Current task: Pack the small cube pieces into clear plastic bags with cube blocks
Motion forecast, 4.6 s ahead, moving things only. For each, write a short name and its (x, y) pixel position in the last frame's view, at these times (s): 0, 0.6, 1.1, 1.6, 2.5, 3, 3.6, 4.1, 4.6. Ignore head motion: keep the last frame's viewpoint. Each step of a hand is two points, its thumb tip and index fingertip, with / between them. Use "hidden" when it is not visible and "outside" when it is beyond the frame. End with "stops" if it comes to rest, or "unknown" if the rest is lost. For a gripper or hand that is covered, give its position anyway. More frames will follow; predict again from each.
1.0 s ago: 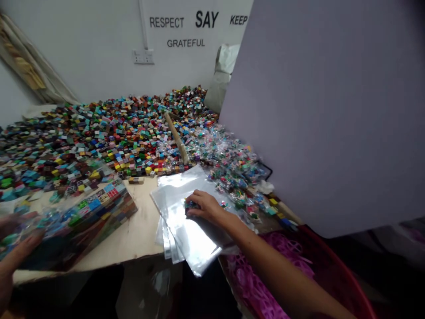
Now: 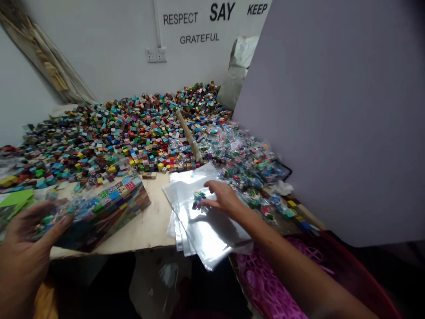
small clear packet of colorful pieces: (199, 201) (193, 209) stops
small clear packet of colorful pieces: hidden (231, 196) (195, 196) (192, 198) hidden hidden (188, 201) stops
small clear packet of colorful pieces: hidden hidden hidden hidden hidden hidden (227, 186) (193, 184) (179, 194)
right hand: (203, 199)/(206, 188) (242, 206)/(233, 203) (214, 192)/(203, 194) (206, 195)/(195, 199) (197, 209)/(191, 195) (195, 209)/(192, 191) (239, 178)/(234, 181) (204, 182)/(201, 180) (231, 190)/(223, 190)

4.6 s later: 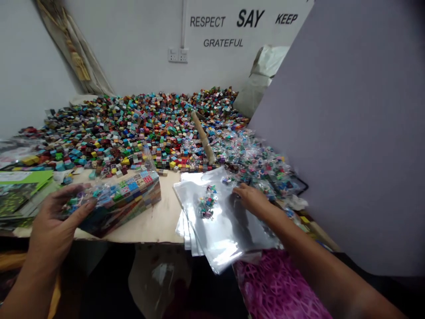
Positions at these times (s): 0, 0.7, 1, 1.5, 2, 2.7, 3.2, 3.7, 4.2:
small clear packet of colorful pieces: (207, 203) (207, 203) (207, 203) (207, 203) (207, 203) (207, 203) (207, 203) (207, 203) (197, 190)
small clear packet of colorful pieces: (211, 191) (211, 191) (211, 191) (211, 191) (211, 191) (211, 191) (206, 201) stops
small clear packet of colorful pieces: (236, 192) (220, 182) (217, 179) (212, 183) (216, 184) (222, 185) (220, 188) (218, 190) (205, 184)
right hand: (243, 197)/(234, 196) (226, 186)/(219, 180) (220, 182)/(215, 178) (211, 185)/(207, 182) unknown

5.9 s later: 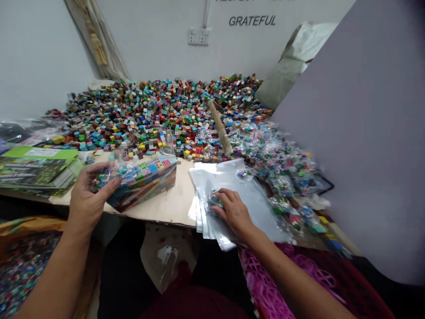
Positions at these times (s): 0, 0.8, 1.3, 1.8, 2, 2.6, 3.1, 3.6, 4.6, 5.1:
clear bag of cube blocks with printed card: (139, 182) (140, 181) (136, 179) (131, 180) (129, 179) (133, 180) (135, 179) (137, 182) stops
left hand: (120, 178)/(108, 164) (117, 179)/(109, 169) (116, 180)/(108, 167) (114, 180)/(109, 166) (115, 180)/(109, 166) (117, 177)/(112, 168) (103, 163)/(107, 168) (131, 167)/(134, 167) (135, 164)/(140, 165) (134, 167)/(141, 164)

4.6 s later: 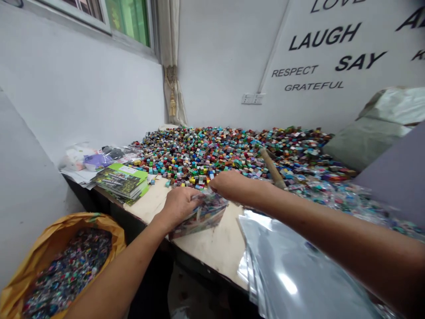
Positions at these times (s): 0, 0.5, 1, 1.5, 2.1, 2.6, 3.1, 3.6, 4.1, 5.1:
clear bag of cube blocks with printed card: (201, 214) (201, 214) (200, 213) (200, 211) (198, 212) (201, 211) (206, 213) (216, 213) (214, 214) (211, 239)
left hand: (203, 198)/(204, 199) (201, 200)/(204, 198) (201, 199)/(205, 197) (202, 196)/(202, 198) (201, 194)/(201, 199) (203, 194)/(203, 198) (204, 198)/(203, 204) (210, 208)/(210, 212) (209, 206)/(210, 209) (201, 244)/(207, 238)
right hand: (220, 190)/(215, 193) (224, 186)/(222, 190) (223, 191)/(216, 192) (214, 189)/(216, 196) (219, 204)/(210, 202) (218, 198)/(214, 199) (238, 201)/(233, 173) (230, 209)/(224, 207) (213, 216)/(205, 206) (229, 255)/(218, 241)

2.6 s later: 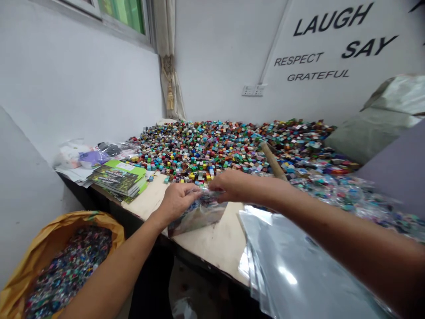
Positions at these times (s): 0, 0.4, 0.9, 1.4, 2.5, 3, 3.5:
clear bag of cube blocks with printed card: (201, 210) (206, 212) (216, 212) (214, 213) (212, 239) (206, 248) (209, 254)
left hand: (202, 192)/(202, 196) (204, 197)/(203, 203) (210, 207)/(210, 211) (209, 205)/(210, 208) (201, 245)/(207, 239) (203, 262)/(208, 257) (209, 247)/(208, 232)
right hand: (218, 195)/(214, 197) (240, 199)/(234, 169) (231, 208)/(224, 205) (213, 215)/(205, 204) (231, 255)/(218, 241) (228, 266)/(210, 244) (219, 244)/(207, 228)

